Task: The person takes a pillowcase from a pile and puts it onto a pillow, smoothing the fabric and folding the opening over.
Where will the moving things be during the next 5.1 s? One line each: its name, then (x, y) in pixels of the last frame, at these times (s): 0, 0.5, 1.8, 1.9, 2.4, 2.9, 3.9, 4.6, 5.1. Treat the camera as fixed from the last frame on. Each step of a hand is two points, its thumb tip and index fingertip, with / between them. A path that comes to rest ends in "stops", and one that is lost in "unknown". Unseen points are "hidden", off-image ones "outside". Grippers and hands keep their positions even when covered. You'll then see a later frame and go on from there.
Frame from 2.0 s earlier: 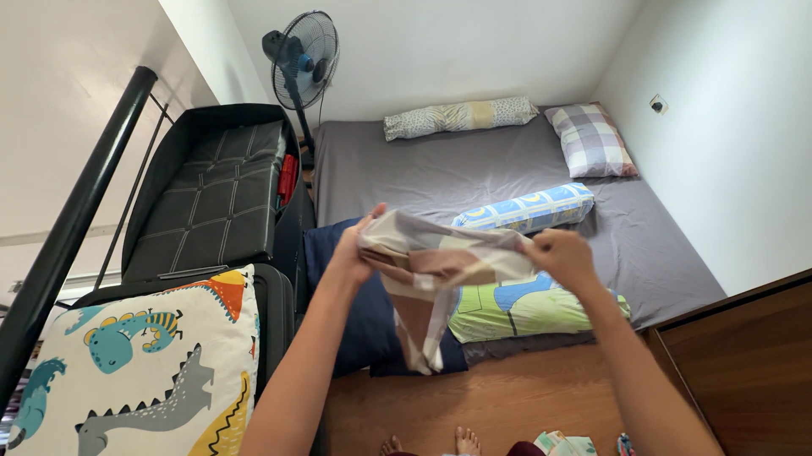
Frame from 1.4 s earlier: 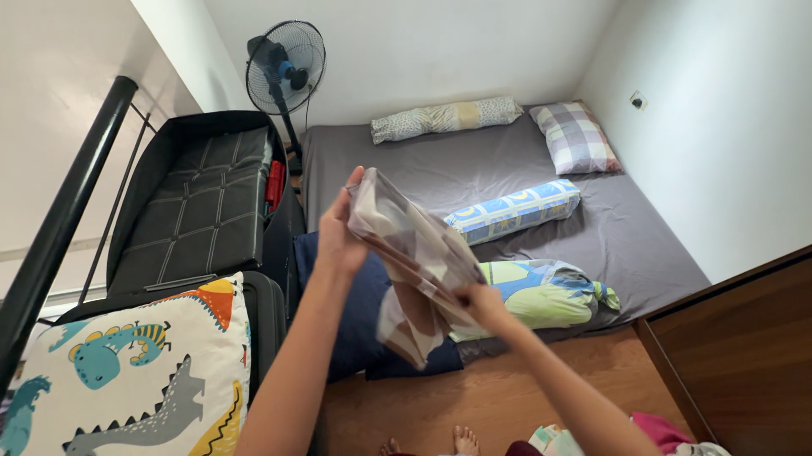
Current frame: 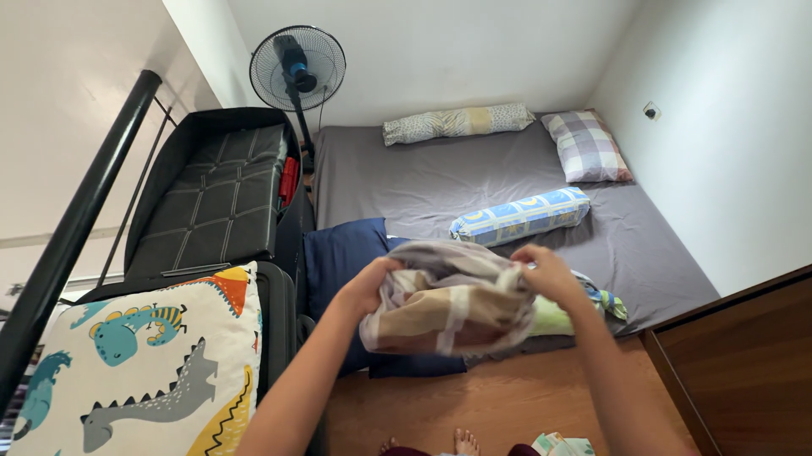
purple and brown plaid pillowcase: (447, 301) (425, 297) (446, 270) (449, 279) (471, 282) (427, 291) (455, 253) (359, 204) (401, 313)
left hand: (403, 263)/(418, 265) (416, 269)/(422, 248) (361, 274)/(355, 259) (368, 270)/(351, 252) (421, 255)/(425, 255) (424, 230)/(435, 236) (394, 179)/(415, 183) (240, 108)/(272, 99) (389, 255)/(365, 225)
right hand: (517, 258)/(510, 245) (504, 252)/(490, 255) (555, 217)/(536, 212) (542, 217)/(522, 212) (555, 207)/(562, 201) (471, 258)/(471, 263) (537, 180)/(535, 180) (429, 279)/(407, 285) (403, 211)/(361, 223)

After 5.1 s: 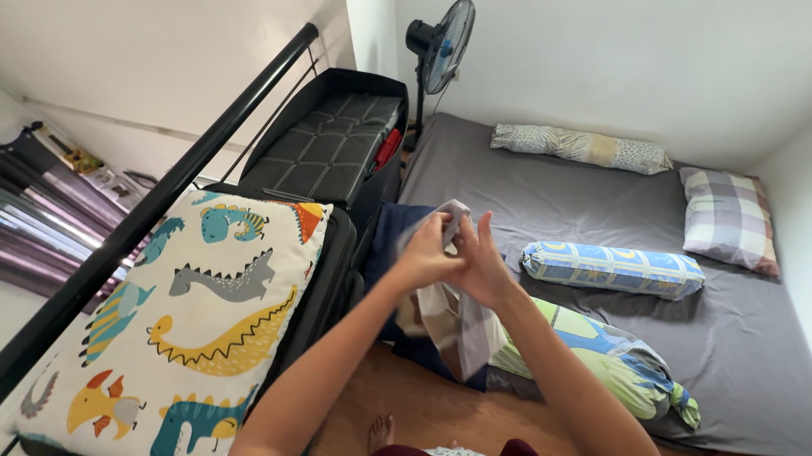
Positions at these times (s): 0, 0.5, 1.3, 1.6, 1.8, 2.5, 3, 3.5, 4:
purple and brown plaid pillowcase: (450, 310) (440, 279) (485, 266) (490, 324) (479, 307) (437, 249) (389, 307) (360, 378) (350, 362)
dinosaur print pillow: (184, 317) (184, 317) (184, 317) (184, 317) (184, 317) (184, 317) (184, 317) (184, 317) (202, 244)
left hand: (460, 252)/(447, 216) (372, 210)/(378, 211) (378, 297)/(385, 292) (409, 280)/(426, 256) (437, 256)/(430, 245) (380, 204)/(391, 193) (363, 277)/(372, 284) (375, 327)/(381, 330) (338, 308)/(348, 310)
right hand: (490, 214)/(445, 213) (508, 280)/(509, 273) (545, 296)/(548, 271) (538, 247)/(508, 228) (516, 225)/(512, 235) (531, 232)/(511, 218) (448, 232)/(435, 215) (305, 286)/(255, 287) (284, 194)/(247, 166)

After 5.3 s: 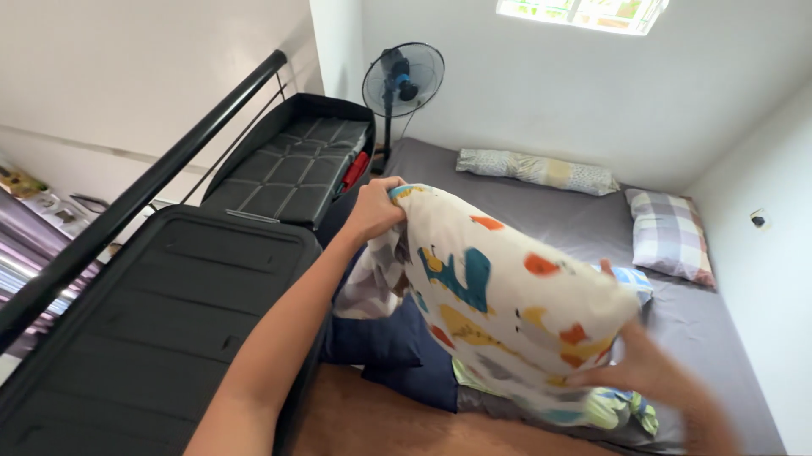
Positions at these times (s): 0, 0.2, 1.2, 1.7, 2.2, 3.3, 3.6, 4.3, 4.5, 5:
purple and brown plaid pillowcase: (374, 279) (390, 281) (402, 298) (478, 227) (489, 255) (442, 229) (469, 205) (158, 297) (152, 299) (231, 183)
dinosaur print pillow: (507, 304) (491, 295) (539, 356) (467, 338) (467, 360) (452, 333) (465, 311) (263, 286) (260, 284) (262, 241)
left hand: (411, 213)/(412, 198) (429, 205)/(437, 190) (440, 236)/(465, 199) (531, 312)/(597, 301) (494, 308)/(518, 242) (489, 287)/(501, 273) (454, 293)/(470, 263) (119, 354)/(126, 353) (109, 362)/(136, 354) (166, 223)/(152, 212)
right hand: (573, 373)/(598, 269) (511, 342)/(554, 290) (582, 334)/(607, 292) (505, 291)/(519, 257) (484, 263)/(488, 242) (492, 275)/(496, 270) (497, 250)/(506, 220) (266, 345)/(210, 338) (277, 340)/(228, 329) (303, 201)/(297, 178)

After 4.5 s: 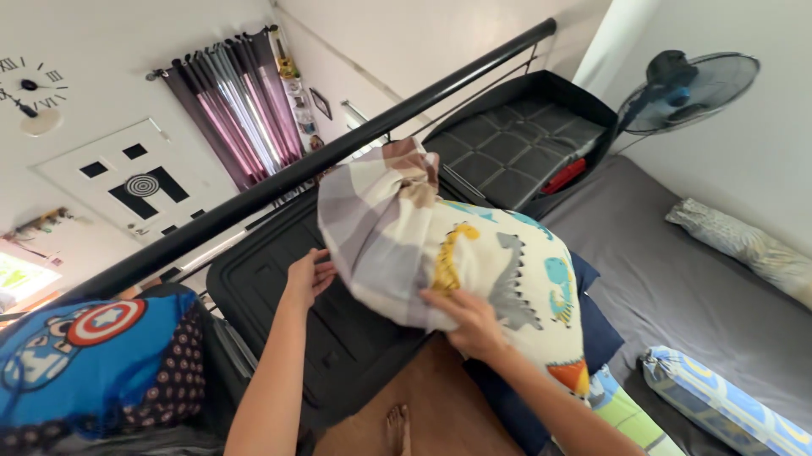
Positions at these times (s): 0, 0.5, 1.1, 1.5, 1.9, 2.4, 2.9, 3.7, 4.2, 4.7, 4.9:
purple and brown plaid pillowcase: (381, 231) (497, 165) (401, 128) (415, 188) (411, 190) (405, 199) (403, 196) (414, 208) (429, 192) (436, 195) (432, 198)
dinosaur print pillow: (488, 279) (561, 266) (480, 292) (455, 306) (453, 301) (453, 294) (448, 286) (458, 293) (441, 295) (430, 293) (428, 299)
left hand: (312, 249)/(326, 253) (419, 172)/(412, 156) (406, 42)/(407, 28) (388, 215)/(387, 209) (381, 221)/(381, 224) (403, 252)/(403, 253) (418, 257)/(410, 248) (508, 236)/(505, 224) (469, 216)/(468, 212) (389, 229)/(387, 217) (385, 229)/(380, 218)
right hand: (452, 323)/(425, 291) (563, 218)/(567, 190) (565, 207)/(561, 215) (513, 237)/(522, 229) (387, 273)/(402, 230) (391, 261)/(395, 230) (447, 250)/(446, 240) (512, 222)/(510, 211) (514, 267)/(524, 268) (517, 277)/(521, 266) (447, 269)/(446, 256)

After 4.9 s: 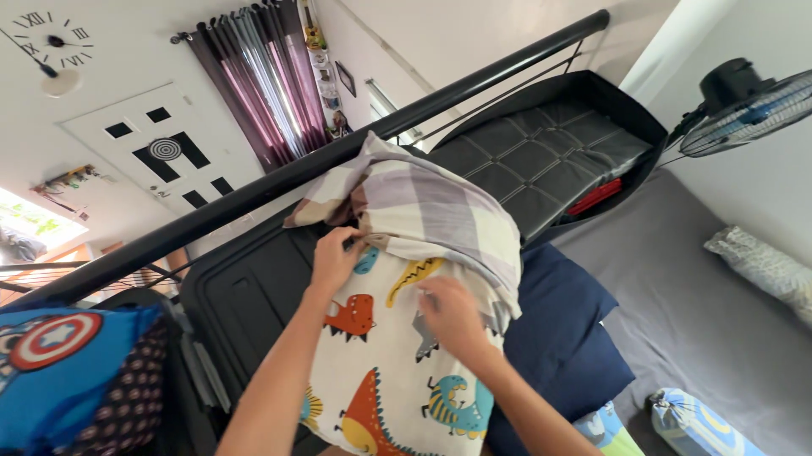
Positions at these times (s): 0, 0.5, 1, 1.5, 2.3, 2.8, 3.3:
purple and brown plaid pillowcase: (419, 213) (392, 220) (373, 229) (381, 218) (408, 210) (438, 105) (397, 185)
dinosaur print pillow: (400, 323) (415, 320) (416, 322) (412, 323) (427, 329) (441, 301) (395, 312)
left hand: (363, 242)/(360, 229) (359, 301)/(355, 306) (298, 246)/(313, 249) (301, 153)/(307, 146) (386, 265)/(392, 252) (467, 176)/(458, 175) (376, 230)/(377, 224)
right hand: (419, 298)/(422, 282) (354, 296)/(360, 266) (444, 276)/(446, 276) (484, 260)/(491, 257) (501, 287)/(508, 280) (481, 273)/(463, 268) (403, 298)/(406, 267)

